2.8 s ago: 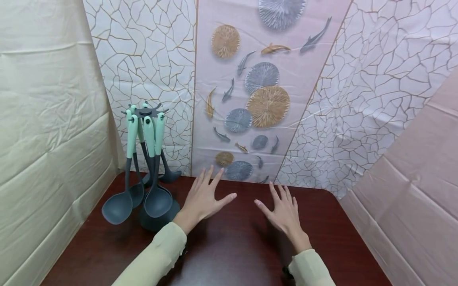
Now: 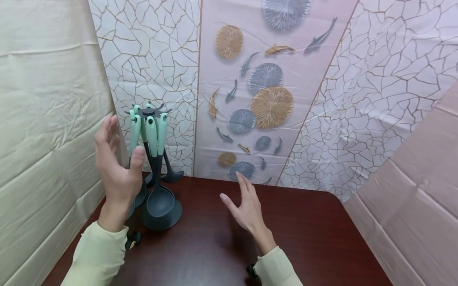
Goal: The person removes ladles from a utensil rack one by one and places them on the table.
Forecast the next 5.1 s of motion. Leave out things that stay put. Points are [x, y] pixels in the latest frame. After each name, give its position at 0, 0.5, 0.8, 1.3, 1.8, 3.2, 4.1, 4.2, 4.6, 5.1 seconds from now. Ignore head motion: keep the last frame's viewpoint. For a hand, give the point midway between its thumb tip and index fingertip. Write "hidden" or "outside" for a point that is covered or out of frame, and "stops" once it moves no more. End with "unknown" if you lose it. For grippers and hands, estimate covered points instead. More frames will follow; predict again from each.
dark gray ladle with mint handle: [160, 163] [160, 163] [160, 163] [160, 163] [160, 163] [164, 161] [166, 162] [167, 162] [168, 161] [171, 160]
left hand: [133, 131] [143, 126] [151, 129] [155, 130] [156, 124] stops
right hand: [233, 183] [217, 184] [209, 183] [195, 174] [182, 164] [168, 150] [170, 151] [171, 150] [171, 150] [174, 148]

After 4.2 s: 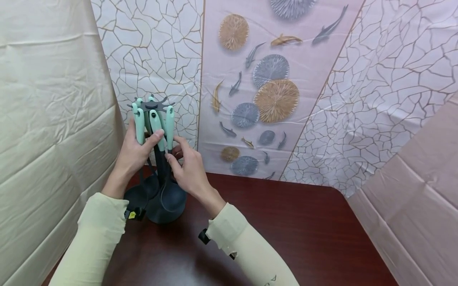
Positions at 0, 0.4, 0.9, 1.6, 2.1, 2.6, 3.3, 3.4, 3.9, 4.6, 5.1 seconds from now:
dark gray ladle with mint handle: [170, 157] [171, 157] [174, 156] [180, 155] [184, 155] [189, 155] [196, 156] [197, 156] [201, 158] [211, 158] [217, 158]
left hand: [160, 121] [159, 120] [158, 120] [158, 121] [159, 122] [158, 122] [159, 123] [159, 123] [160, 124] [160, 125] [159, 131]
right hand: [174, 145] [174, 145] [177, 144] [183, 143] [187, 142] [192, 143] [199, 143] [200, 143] [204, 144] [216, 144] [221, 144]

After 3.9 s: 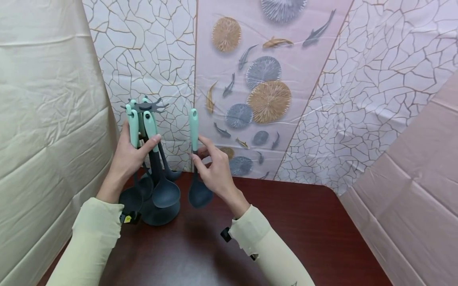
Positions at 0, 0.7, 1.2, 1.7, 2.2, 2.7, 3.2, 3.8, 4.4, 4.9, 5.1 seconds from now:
dark gray ladle with mint handle: [195, 158] [205, 158] [211, 158] [225, 159] [240, 162] [249, 163] [259, 163] [268, 163] [273, 163] [281, 163] [283, 163]
left hand: [154, 125] [154, 126] [153, 133] [155, 141] [156, 146] stops
right hand: [198, 145] [210, 145] [215, 144] [229, 147] [245, 149] [253, 150] [265, 150] [274, 149] [279, 150] [287, 149] [289, 149]

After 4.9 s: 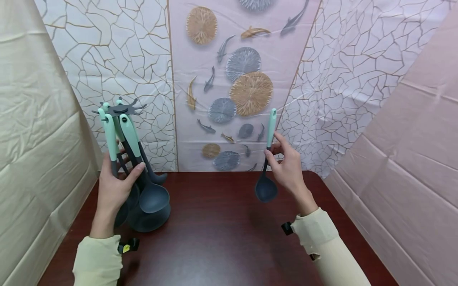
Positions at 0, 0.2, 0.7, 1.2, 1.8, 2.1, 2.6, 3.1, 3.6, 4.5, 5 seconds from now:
dark gray ladle with mint handle: [268, 155] [269, 155] [274, 156] [280, 157] [290, 161] [295, 163] [300, 170] [305, 176] [308, 183] [315, 194] [317, 198]
right hand: [273, 141] [274, 141] [280, 141] [286, 144] [294, 147] [299, 149] [303, 156] [306, 161] [310, 169] [315, 181] [317, 186]

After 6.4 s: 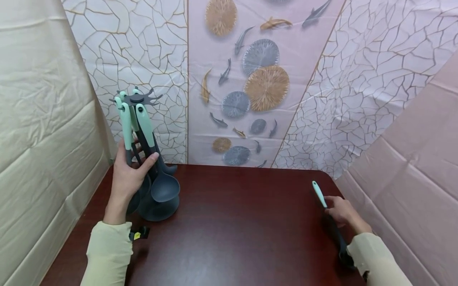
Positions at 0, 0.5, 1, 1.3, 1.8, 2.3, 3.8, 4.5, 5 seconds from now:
dark gray ladle with mint handle: [329, 214] [329, 217] [328, 218] [329, 218] [329, 218] [329, 218] [332, 224] stops
right hand: [329, 203] [329, 205] [327, 206] [328, 206] [328, 207] [328, 208] [311, 179] [298, 175] [291, 173]

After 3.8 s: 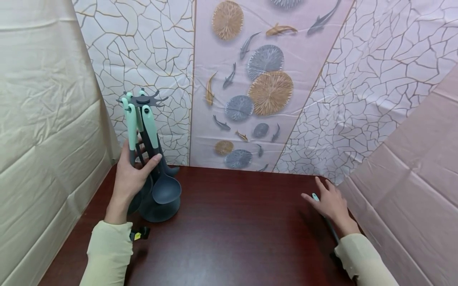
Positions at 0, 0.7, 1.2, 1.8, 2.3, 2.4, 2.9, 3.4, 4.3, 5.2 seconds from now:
right hand: [313, 184] [300, 179] [293, 177] [288, 177] [280, 175] [279, 175] [276, 173] [269, 172] [262, 170] [255, 169]

